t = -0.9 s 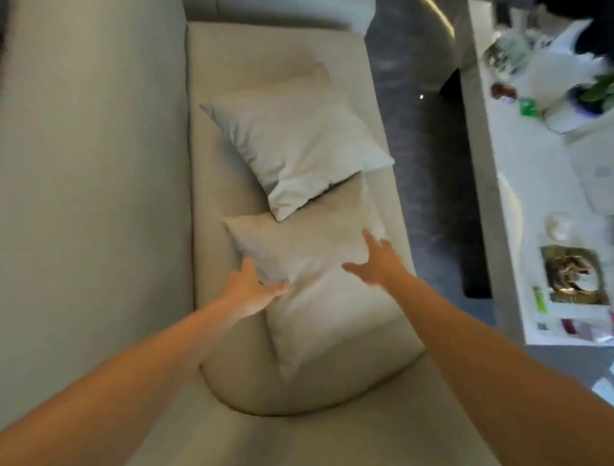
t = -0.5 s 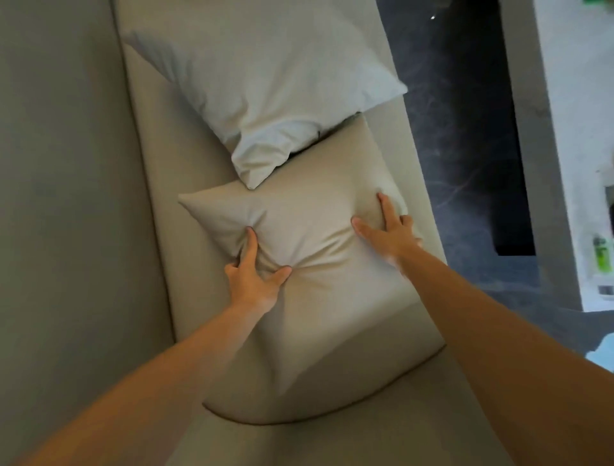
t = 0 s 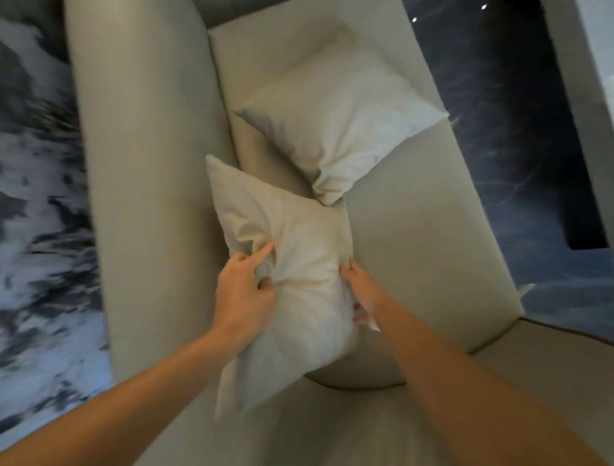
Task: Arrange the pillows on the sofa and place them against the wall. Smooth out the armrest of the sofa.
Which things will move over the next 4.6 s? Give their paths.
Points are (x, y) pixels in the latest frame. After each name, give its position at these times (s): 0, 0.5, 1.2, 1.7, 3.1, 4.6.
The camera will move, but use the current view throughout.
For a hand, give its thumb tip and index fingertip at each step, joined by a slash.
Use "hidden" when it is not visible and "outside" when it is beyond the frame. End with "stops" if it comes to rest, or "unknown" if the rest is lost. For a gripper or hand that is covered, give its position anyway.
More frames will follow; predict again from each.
cream square pillow: (286, 283) (259, 284) (258, 134) stops
cream square pillow: (338, 115) (338, 115) (338, 120) (224, 17) (184, 47) (184, 47)
left hand: (265, 277)/(270, 239) (280, 213)/(279, 216) (338, 156)/(315, 129) (247, 54)/(249, 31) outside/(184, 452) outside/(157, 455)
right hand: (339, 262)/(349, 258) (328, 218)/(328, 205) (365, 129)/(388, 109) (278, 99)/(283, 94) outside/(369, 461) outside

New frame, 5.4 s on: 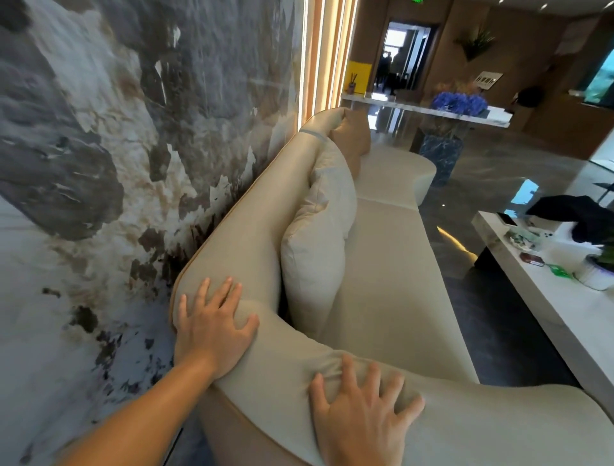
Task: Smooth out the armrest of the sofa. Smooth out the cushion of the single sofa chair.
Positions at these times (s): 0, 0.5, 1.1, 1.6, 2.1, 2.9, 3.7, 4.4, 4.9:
left hand: (254, 313)/(238, 282) (254, 398)/(246, 378) unknown
right hand: (317, 373)/(343, 354) (336, 441)/(341, 389) unknown

